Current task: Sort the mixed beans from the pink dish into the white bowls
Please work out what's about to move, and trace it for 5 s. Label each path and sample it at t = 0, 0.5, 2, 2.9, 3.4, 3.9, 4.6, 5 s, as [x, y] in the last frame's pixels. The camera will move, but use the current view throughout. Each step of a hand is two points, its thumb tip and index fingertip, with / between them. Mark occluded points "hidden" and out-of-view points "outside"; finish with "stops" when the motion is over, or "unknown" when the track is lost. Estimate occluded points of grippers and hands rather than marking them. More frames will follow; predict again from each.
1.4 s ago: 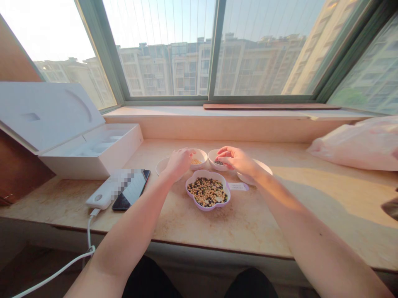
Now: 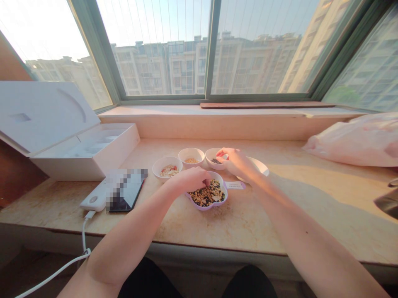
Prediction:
yellow bean: [208, 185] [206, 171] hidden hidden hidden hidden hidden hidden
black bean: hidden hidden [203, 182] [215, 156] hidden hidden hidden hidden
yellow bean: hidden hidden hidden hidden hidden hidden [210, 184] [196, 159]
left hand: [202, 185]/[205, 193] [198, 172]/[204, 175] [188, 159]/[189, 162] [191, 157]/[195, 162] unknown
right hand: [218, 159]/[217, 159] [218, 158]/[217, 159] [210, 180]/[206, 185] [214, 157]/[220, 154] [226, 156]/[221, 158] [223, 158]/[218, 159] [221, 157]/[218, 159] [213, 164]/[211, 166]

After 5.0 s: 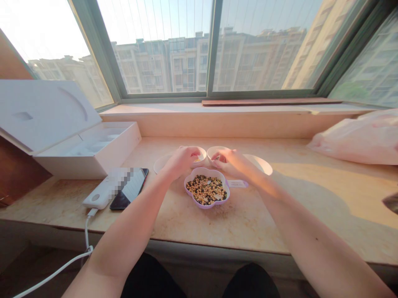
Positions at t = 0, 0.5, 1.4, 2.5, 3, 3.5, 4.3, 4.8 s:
yellow bean: hidden hidden hidden hidden [211, 187] [205, 169] hidden hidden
left hand: [196, 158]/[198, 163] [193, 160]/[194, 165] [195, 162]/[196, 166] [204, 187]/[211, 193] [205, 188]/[210, 194] [204, 173]/[203, 175] [193, 158]/[193, 164] [191, 158]/[193, 163]
right hand: [215, 162]/[213, 165] [214, 177]/[211, 184] [211, 179]/[206, 185] [223, 156]/[220, 157] [219, 155]/[218, 157] [218, 158]/[217, 158] [213, 181]/[211, 187] [212, 183]/[207, 188]

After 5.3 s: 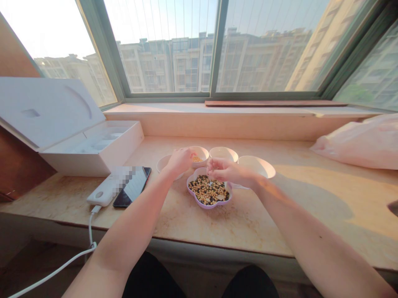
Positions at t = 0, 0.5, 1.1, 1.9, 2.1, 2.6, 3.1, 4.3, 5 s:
black bean: [208, 173] [219, 158] hidden hidden hidden hidden hidden hidden hidden
yellow bean: hidden hidden hidden hidden [214, 189] [211, 168] hidden hidden hidden
pale flat seed: hidden hidden hidden hidden hidden hidden hidden [212, 179] [211, 163]
left hand: [193, 158]/[195, 162] [197, 157]/[201, 161] [206, 180]/[215, 183] [208, 190]/[214, 195] [209, 189]/[214, 195] [206, 170]/[209, 173] [197, 157]/[196, 161] [200, 157]/[199, 164] [215, 163]/[213, 168]
right hand: [210, 176]/[211, 174] [218, 159]/[220, 155] [226, 155]/[225, 151] [223, 156]/[221, 156] [223, 156]/[221, 156] [221, 157]/[220, 157] [219, 189]/[219, 192] [213, 181]/[213, 184] [208, 165]/[212, 158]

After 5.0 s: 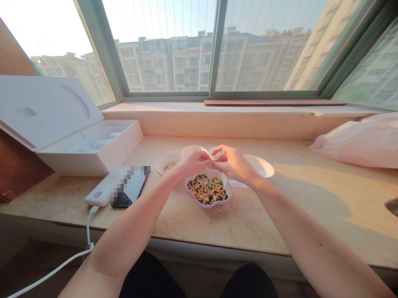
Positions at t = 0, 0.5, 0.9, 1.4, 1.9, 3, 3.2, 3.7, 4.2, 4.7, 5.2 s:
pale flat seed: [210, 162] [183, 159] hidden hidden hidden hidden hidden hidden hidden hidden hidden
black bean: hidden hidden hidden hidden hidden hidden hidden hidden [199, 186] [200, 178] [222, 153]
left hand: [214, 162]/[212, 168] [179, 161]/[179, 165] [177, 166]/[177, 168] [197, 186]/[198, 191] [200, 187]/[202, 192] [195, 158]/[197, 161] [195, 159]/[195, 163] [193, 159]/[191, 165] [193, 159]/[192, 165] [193, 159]/[192, 165] [202, 173]/[207, 179]
right hand: [207, 165]/[211, 157] [210, 171]/[207, 173] [212, 171]/[209, 174] [214, 169]/[212, 170] [213, 171]/[212, 173] [207, 187]/[198, 191] [205, 187]/[197, 191] [202, 186]/[196, 191] [201, 187]/[200, 195] [204, 179]/[198, 183] [223, 155]/[221, 155]

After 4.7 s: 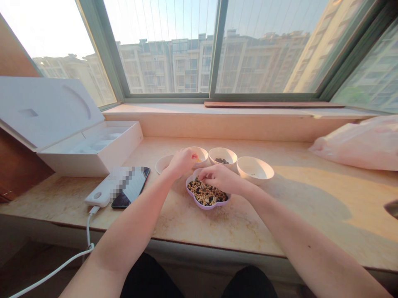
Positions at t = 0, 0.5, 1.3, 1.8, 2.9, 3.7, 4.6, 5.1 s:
black bean: [200, 180] [222, 154] hidden hidden hidden hidden hidden hidden
left hand: [193, 160]/[192, 166] [202, 174]/[207, 180] [198, 191]/[203, 197] [199, 187]/[205, 194] [196, 160]/[198, 164] [196, 159]/[197, 164] [212, 167]/[212, 172] [213, 159]/[213, 162]
right hand: [204, 180]/[198, 184] [223, 157]/[220, 156] stops

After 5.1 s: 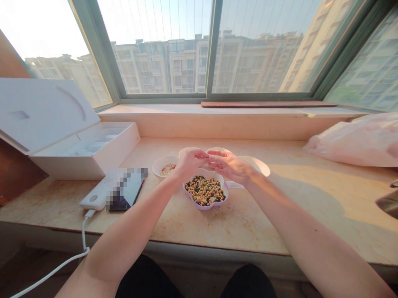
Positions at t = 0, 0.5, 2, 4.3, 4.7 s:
left hand: [210, 159]/[210, 162] [208, 159]/[208, 161] [205, 192]/[206, 191] [193, 160]/[196, 165] [194, 159]/[196, 165]

